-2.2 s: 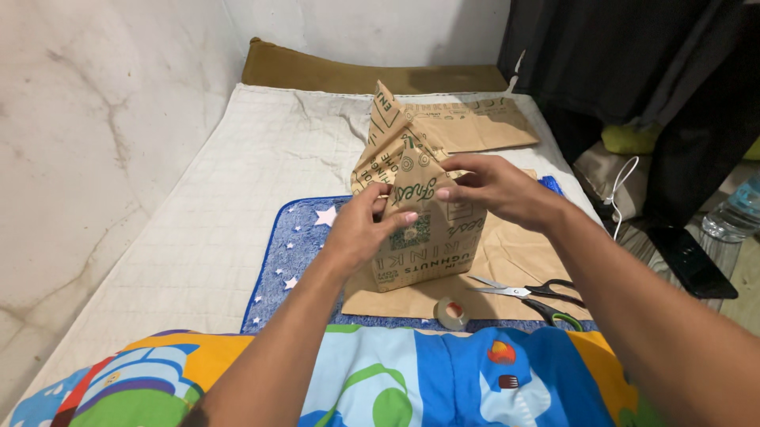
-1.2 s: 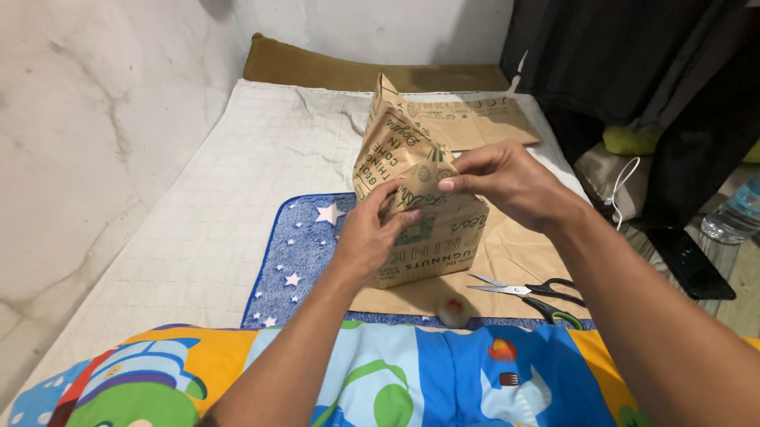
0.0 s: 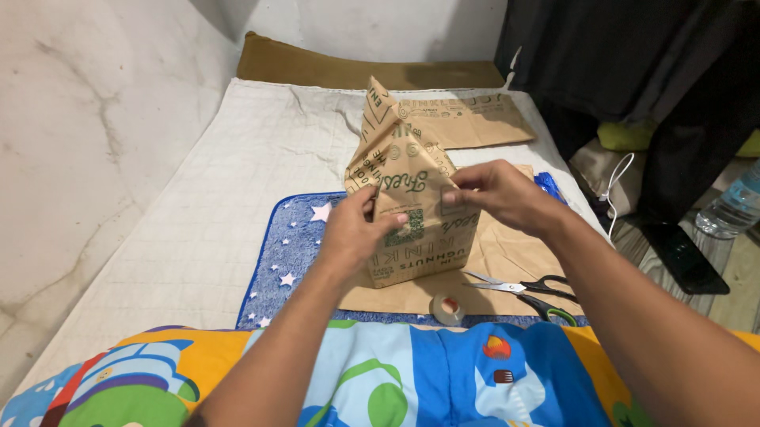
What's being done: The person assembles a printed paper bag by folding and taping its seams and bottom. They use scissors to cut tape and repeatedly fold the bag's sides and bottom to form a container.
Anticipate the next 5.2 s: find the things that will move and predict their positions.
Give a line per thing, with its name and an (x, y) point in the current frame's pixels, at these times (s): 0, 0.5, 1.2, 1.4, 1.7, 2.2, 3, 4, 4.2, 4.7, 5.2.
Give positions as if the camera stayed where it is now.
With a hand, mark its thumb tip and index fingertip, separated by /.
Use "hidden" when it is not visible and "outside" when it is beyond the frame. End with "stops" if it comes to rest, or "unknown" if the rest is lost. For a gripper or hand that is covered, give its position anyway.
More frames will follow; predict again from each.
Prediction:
printed brown paper bag: (412, 199) (408, 200) (404, 199) (405, 205) (406, 199) (405, 201) (415, 191) (405, 192) (411, 194) (403, 180) (422, 173)
left hand: (406, 222)/(392, 197) (388, 212)/(386, 197) (324, 132)/(347, 145) (390, 114)/(366, 120) (346, 127)/(305, 107) (336, 184)/(319, 191) (327, 183)/(349, 197) (425, 110)/(419, 94) (398, 183)/(392, 144) (400, 81)/(389, 116) (364, 138)/(362, 123)
right hand: (446, 199)/(441, 200) (433, 190)/(437, 197) (451, 161)/(443, 153) (404, 176)/(389, 164) (375, 181)/(361, 170) (419, 148)/(414, 147) (510, 148)/(500, 128) (439, 221)/(449, 182) (441, 221)/(453, 192) (458, 198)/(453, 182) (484, 167)/(476, 159)

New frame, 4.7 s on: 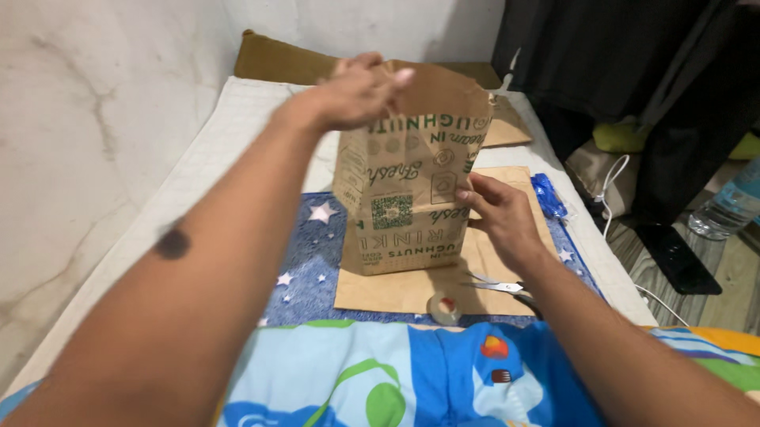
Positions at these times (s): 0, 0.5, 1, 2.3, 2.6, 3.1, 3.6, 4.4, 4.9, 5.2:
printed brown paper bag: (406, 176) (426, 169) (420, 171) (438, 167) (434, 164) (438, 152) (451, 142) (457, 149) (461, 138) (461, 137)
black and green scissors: (513, 288) (513, 288) (513, 288) (538, 290) (549, 288) (512, 198) (504, 138) (520, 129) (562, 113) (554, 115)
left hand: (406, 72)/(394, 109) (367, 132)/(366, 116) (312, 138)/(333, 153) (441, 95)/(423, 100) (441, 107)/(420, 111) (458, 115)/(447, 112) (457, 114)/(440, 108) stops
right hand: (462, 195)/(458, 179) (490, 164)/(482, 155) (484, 207)/(482, 200) (550, 319)/(537, 282) (562, 304)/(542, 286) (455, 206)/(410, 224) (428, 147)/(387, 163) (434, 139)/(399, 162) (460, 133)/(421, 153) (453, 132)/(425, 155)

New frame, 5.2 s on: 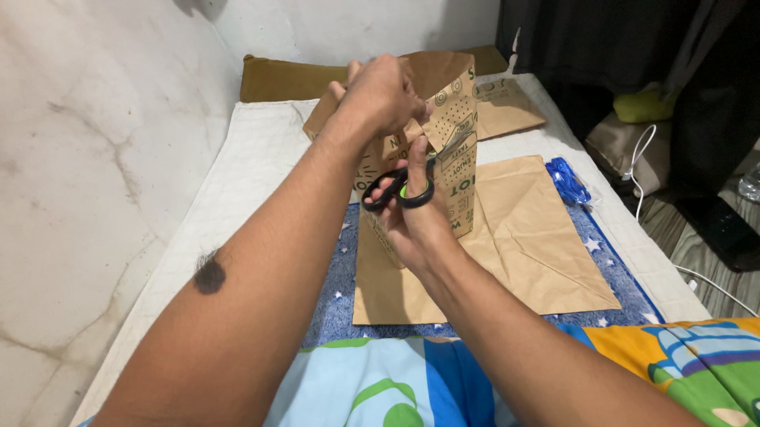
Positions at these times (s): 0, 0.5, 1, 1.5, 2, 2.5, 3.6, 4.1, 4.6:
printed brown paper bag: (439, 142) (412, 142) (402, 152) (404, 154) (411, 160) (409, 161) (402, 170) (413, 162) (415, 160)
black and green scissors: (420, 166) (433, 156) (439, 158) (451, 154) (487, 177) (507, 149) (373, 253) (364, 223) (377, 203)
left hand: (433, 116)/(413, 115) (431, 115)/(413, 111) (431, 116)/(412, 117) (432, 119)/(411, 117) (427, 77)/(401, 96) (356, 207)/(368, 213) (406, 148)/(391, 136) (397, 135)/(379, 132) (397, 139)/(374, 136)
right hand: (423, 142)/(402, 168) (451, 128)/(411, 152) (458, 119)/(423, 154) (486, 117)/(428, 152) (506, 151)/(477, 194) (482, 161)/(480, 156) (379, 246)/(344, 265) (369, 204)/(339, 223) (382, 180)/(353, 208)

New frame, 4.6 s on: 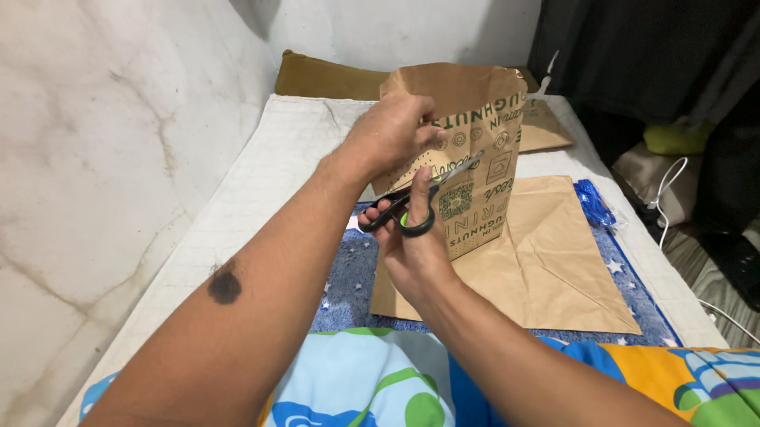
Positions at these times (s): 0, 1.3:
black and green scissors: (422, 192) (453, 178)
right hand: (431, 170)/(396, 195) (466, 157)/(434, 180)

